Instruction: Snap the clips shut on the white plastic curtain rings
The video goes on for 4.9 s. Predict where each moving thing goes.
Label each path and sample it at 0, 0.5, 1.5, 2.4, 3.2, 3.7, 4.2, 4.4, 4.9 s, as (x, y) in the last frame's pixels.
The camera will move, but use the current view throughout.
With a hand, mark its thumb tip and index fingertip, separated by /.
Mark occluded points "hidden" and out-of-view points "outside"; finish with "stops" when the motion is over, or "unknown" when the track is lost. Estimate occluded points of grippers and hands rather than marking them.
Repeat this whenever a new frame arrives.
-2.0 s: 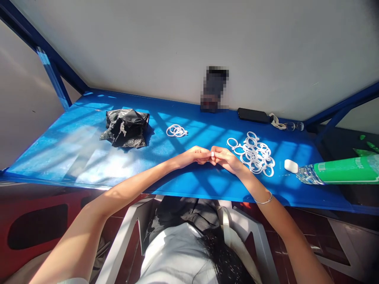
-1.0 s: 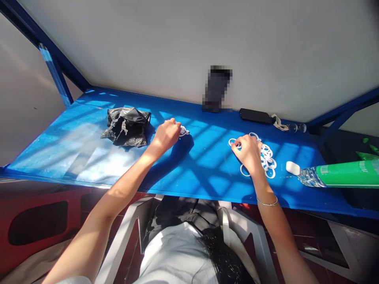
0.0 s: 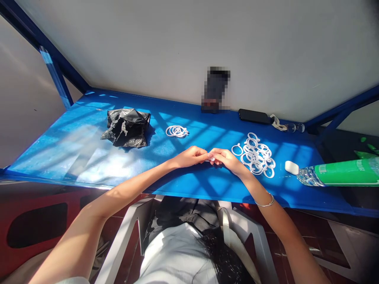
white plastic curtain ring: (212, 159) (216, 154) (181, 131) hidden hidden hidden hidden hidden hidden
white plastic curtain ring: (237, 150) (237, 150) (224, 145) (213, 155) (180, 122) (180, 127) hidden hidden hidden
white plastic curtain ring: hidden hidden hidden hidden hidden (255, 145) (224, 142) (211, 151) (214, 154)
left hand: (216, 156)/(205, 165) (217, 151)/(198, 159) (186, 130)/(184, 131) (217, 156)/(207, 163) (181, 126)/(180, 130) (180, 130)/(177, 135) (199, 139)/(202, 135) (211, 153)/(213, 152) (216, 152)/(213, 163)
right hand: (209, 153)/(211, 161) (219, 142)/(224, 159) (222, 146)/(224, 151) (213, 153)/(219, 162) (256, 141)/(250, 137) (252, 147)/(252, 147) (225, 145)/(225, 146) (212, 153)/(212, 153) (214, 151)/(214, 157)

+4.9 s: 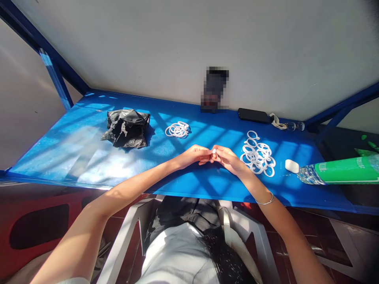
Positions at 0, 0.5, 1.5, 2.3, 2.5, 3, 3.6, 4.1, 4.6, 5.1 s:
white plastic curtain ring: (213, 153) (211, 148) (190, 140) stops
white plastic curtain ring: (252, 135) (252, 135) (236, 134) (214, 149) (216, 155) (215, 153) (184, 128) hidden hidden hidden
white plastic curtain ring: hidden hidden hidden hidden hidden hidden (251, 147) (235, 141) (211, 155) (214, 156)
left hand: (216, 152)/(213, 162) (210, 147)/(200, 156) (191, 131)/(189, 135) (215, 152)/(207, 158) (217, 154)/(200, 161) (214, 149)/(196, 157) (181, 127)/(180, 131) (193, 134)/(194, 133) (214, 155)/(209, 157) (216, 154)/(204, 163)
right hand: (213, 150)/(214, 156) (216, 152)/(212, 152) (235, 137)/(233, 140) (209, 151)/(209, 150) (207, 159)/(215, 162) (211, 158)/(217, 162) (248, 144)/(247, 141) (235, 140)/(231, 136) (211, 154)/(208, 148) (214, 153)/(207, 147)

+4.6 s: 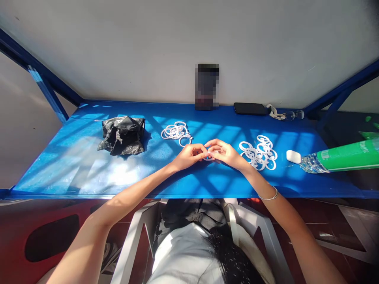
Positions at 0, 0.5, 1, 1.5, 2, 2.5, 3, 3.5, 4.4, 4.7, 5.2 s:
white plastic curtain ring: (209, 154) (211, 155) (209, 147) (179, 128) hidden hidden hidden hidden hidden hidden hidden
white plastic curtain ring: hidden hidden hidden hidden (240, 132) (204, 147) (208, 150) (210, 155) (180, 128) hidden hidden
white plastic curtain ring: hidden hidden hidden hidden (242, 141) (242, 141) (242, 141) (242, 141) (241, 141) (233, 136) (212, 160)
left hand: (212, 153)/(207, 156) (212, 152)/(203, 163) (208, 145)/(196, 157) (179, 131)/(178, 132) (188, 132)/(188, 133) (207, 144)/(206, 153) (209, 150)/(208, 156) (214, 154)/(195, 161) (179, 133)/(179, 133) (183, 134)/(182, 133) (207, 157)/(214, 163)
right hand: (208, 153)/(206, 147) (211, 152)/(204, 146) (214, 147)/(211, 139) (238, 142)/(239, 137) (238, 131)/(236, 128) (207, 154)/(202, 155) (211, 146)/(207, 145) (210, 148)/(220, 159) (234, 138)/(241, 144) (232, 137)/(232, 142) (224, 163)/(212, 167)

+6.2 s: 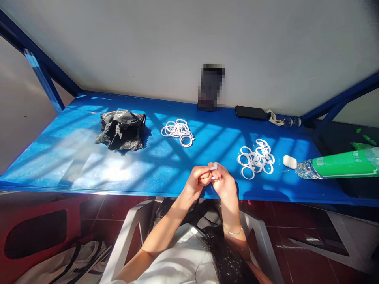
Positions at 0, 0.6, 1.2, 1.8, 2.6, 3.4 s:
white plastic curtain ring: (213, 169) (194, 151) (187, 142) stops
white plastic curtain ring: (248, 172) (244, 170) (251, 172) (219, 183) (217, 189) (202, 186)
left hand: (212, 165)/(196, 179) (196, 153)/(198, 159) (204, 209)/(208, 218) (210, 213)/(216, 213) (216, 194)/(212, 179) (200, 178)/(198, 187)
right hand: (214, 164)/(218, 174) (237, 168)/(232, 165) (253, 176)/(251, 176) (218, 182)/(220, 186) (205, 178)/(208, 181) (220, 180)/(224, 194)

